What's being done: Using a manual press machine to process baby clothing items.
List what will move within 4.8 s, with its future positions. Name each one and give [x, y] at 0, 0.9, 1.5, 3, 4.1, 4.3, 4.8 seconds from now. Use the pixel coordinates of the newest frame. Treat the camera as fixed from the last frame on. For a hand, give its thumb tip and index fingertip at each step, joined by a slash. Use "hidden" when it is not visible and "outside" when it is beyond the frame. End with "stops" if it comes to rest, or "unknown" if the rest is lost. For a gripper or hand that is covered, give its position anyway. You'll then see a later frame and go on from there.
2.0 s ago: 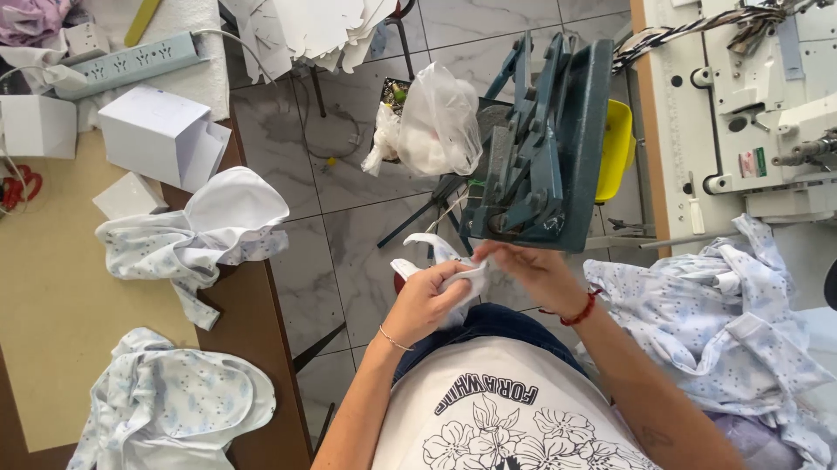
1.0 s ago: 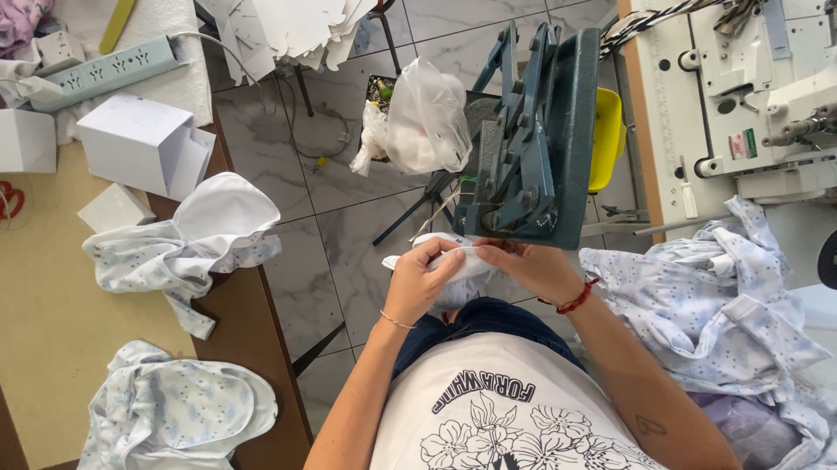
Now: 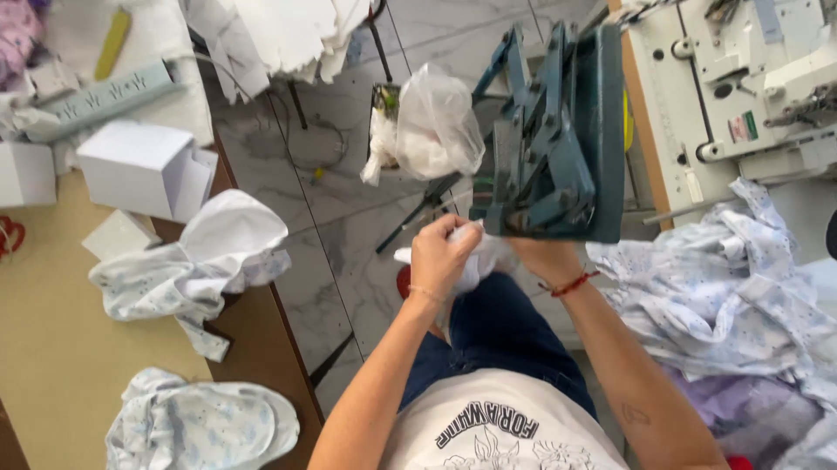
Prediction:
white baby bib with blue print: [479, 257] [439, 224] [494, 286] [478, 280] [493, 295] stops
left hand: [481, 230]/[477, 230] [476, 228]/[473, 230] [498, 271]/[494, 266] [494, 268]/[496, 267] [497, 277]/[499, 275] [497, 277]/[498, 275] [494, 270]/[495, 270]
right hand: [484, 218]/[493, 220] [486, 214]/[494, 219] [503, 276]/[508, 258] [542, 194]/[540, 201] [582, 151]/[579, 140] [603, 137]/[602, 143] [564, 161]/[570, 168]

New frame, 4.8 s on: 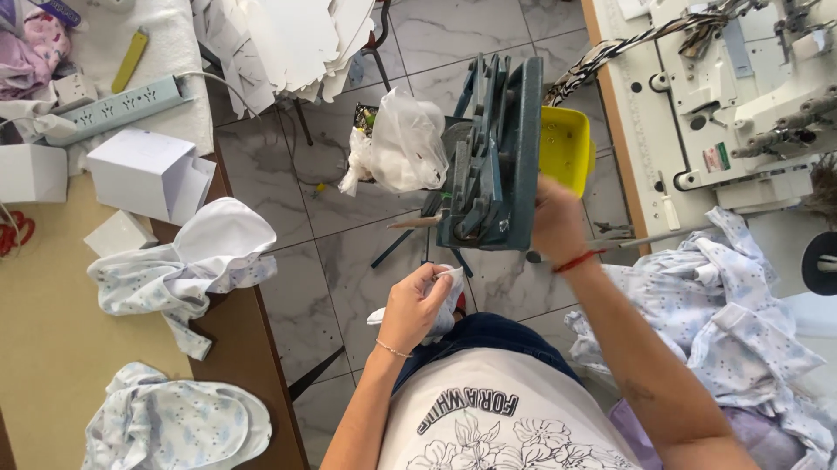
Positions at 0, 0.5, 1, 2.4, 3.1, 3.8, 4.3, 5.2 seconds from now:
white baby bib with blue print: [442, 300] [439, 295] [452, 295] [438, 295] [439, 298] [447, 288] stops
left hand: [449, 278]/[452, 278] [440, 270]/[447, 269] [445, 268]/[451, 267] [463, 298]/[467, 296] [465, 295]/[468, 292] [470, 293]/[473, 290] [470, 288]/[473, 286] [459, 288]/[465, 285]
right hand: [523, 179]/[529, 186] [480, 231]/[481, 233] [463, 261]/[458, 248] [501, 159]/[501, 154] [459, 214]/[449, 197] [512, 191]/[514, 207] [570, 163]/[570, 162] [472, 223]/[471, 225]

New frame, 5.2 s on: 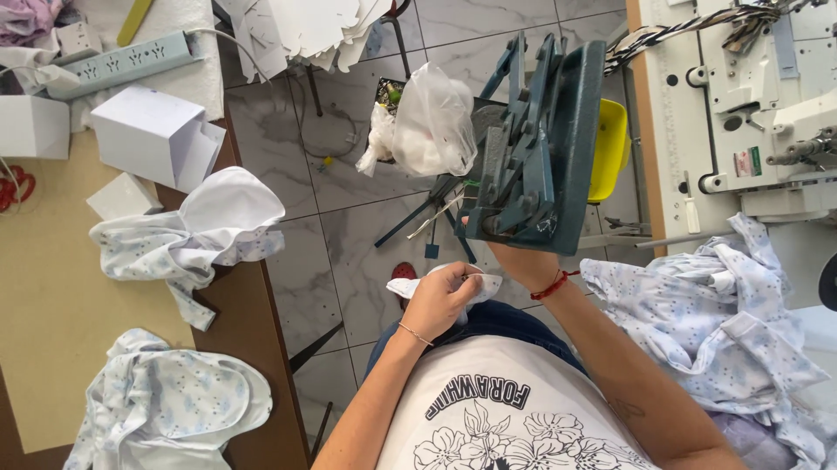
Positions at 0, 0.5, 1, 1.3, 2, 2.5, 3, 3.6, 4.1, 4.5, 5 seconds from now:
white baby bib with blue print: [464, 282] [466, 279] [474, 287] [468, 273] [466, 261] [459, 251] [421, 230] [419, 239] [401, 266] [376, 295] [365, 332]
left hand: [476, 281]/[482, 278] [475, 275]/[479, 272] [471, 268]/[476, 267] [466, 260]/[469, 257] [464, 230]/[462, 232] [461, 229]/[458, 229] [448, 230]/[450, 232] [448, 232]/[448, 233] [417, 281]/[414, 271] [415, 313]/[405, 303] [429, 361]/[420, 345]
right hand: [493, 214]/[492, 216] [494, 248]/[486, 252] [490, 269]/[487, 272] [486, 261]/[484, 265] [476, 219]/[481, 214] [490, 215]/[490, 210] [494, 230]/[493, 223] [498, 231]/[496, 223] [450, 272]/[449, 271] [433, 297]/[428, 288] [425, 344]/[427, 345]

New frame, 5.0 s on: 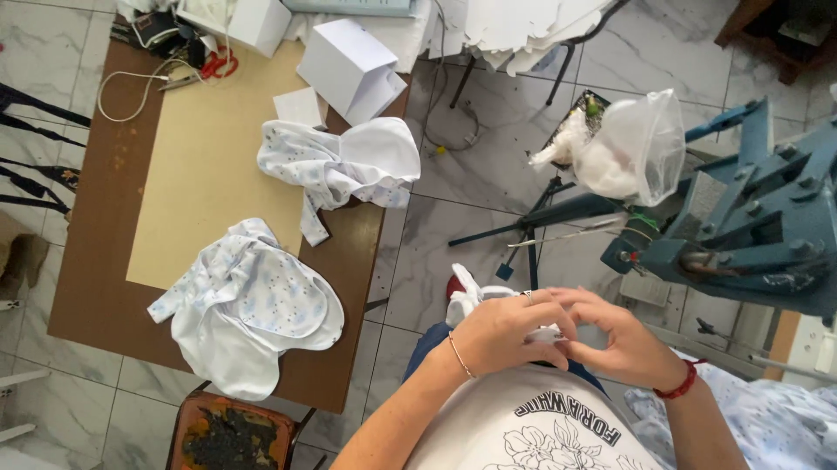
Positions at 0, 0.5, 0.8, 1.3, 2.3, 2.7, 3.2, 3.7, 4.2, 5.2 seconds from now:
white baby bib with blue print: [504, 307] [494, 284] [483, 276] [496, 287] [491, 290] [414, 242] [402, 221] [344, 183] [335, 167] [335, 167]
crumpled bunch of white and blue bibs: [340, 166] [340, 166] [340, 166] [351, 169] [354, 179] [349, 145] [388, 135] stops
left hand: [564, 360]/[563, 340] [504, 324]/[504, 282] [445, 222]/[437, 208] [391, 186]/[396, 182] [278, 122]/[283, 114] [318, 165]/[318, 145] [381, 236]/[362, 223] [294, 146]/[261, 127] [256, 279]/[247, 268] [218, 338]/[236, 289]
right hand: [558, 343]/[558, 346] [522, 304]/[510, 286] [505, 301]/[501, 283] [518, 304]/[514, 287] [505, 307]/[500, 297] [409, 222]/[396, 217] [398, 217]/[378, 175] [429, 224]/[414, 193] [428, 267]/[418, 257] [563, 348]/[563, 357]

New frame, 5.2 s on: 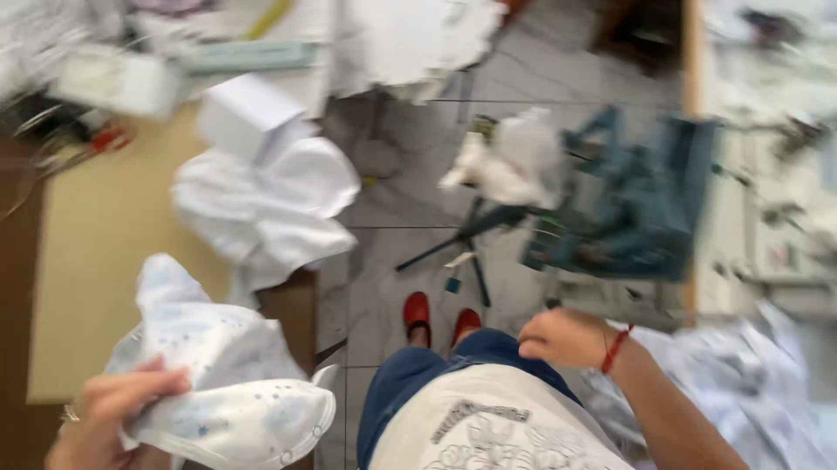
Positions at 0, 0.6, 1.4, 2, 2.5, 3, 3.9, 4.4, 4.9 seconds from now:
white baby bib with blue print: [222, 372] [511, 316] [532, 330] [550, 330] [547, 329] [544, 326] [502, 293] [502, 300] [497, 306]
left hand: [168, 438]/[179, 381] [542, 339]/[516, 348] [570, 350]/[554, 352] [582, 344]/[567, 349] [574, 344]/[560, 345] [572, 342]/[559, 341] [520, 285]/[507, 294] [497, 288]/[497, 303] [499, 298]/[488, 282]
right hand: [524, 347]/[527, 355] [624, 209]/[623, 215] [642, 207]/[642, 206] [593, 246]/[574, 232] [665, 227]/[665, 213] [656, 230]/[661, 229] [574, 242]/[574, 233] [568, 257]/[571, 257] [531, 307]/[525, 292]

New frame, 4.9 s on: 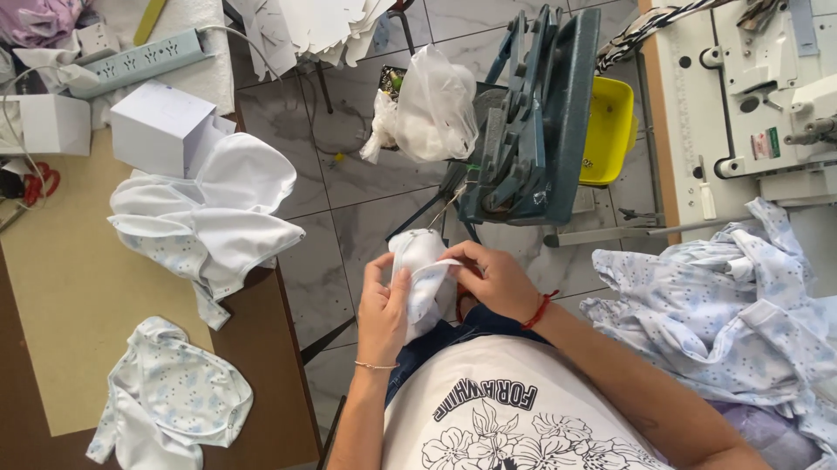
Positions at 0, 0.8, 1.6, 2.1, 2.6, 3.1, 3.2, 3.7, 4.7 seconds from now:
white baby bib with blue print: [421, 277] [466, 269] [470, 257] [468, 249] [468, 241] [449, 220] [443, 199] [458, 235] [459, 256]
left hand: [405, 272]/[398, 256] [457, 248]/[462, 251] [454, 235]/[460, 235] [462, 224]/[464, 225] [465, 211]/[463, 216] [467, 213]/[463, 215] [465, 213]/[462, 215] [457, 211]/[458, 216] [460, 252]/[462, 245]
right hand: [449, 272]/[442, 258] [483, 232]/[490, 247] [484, 217]/[492, 225] [474, 205]/[497, 229] [470, 193]/[490, 206] [474, 200]/[494, 202] [475, 198]/[496, 197] [477, 199]/[497, 186] [498, 241]/[492, 235]

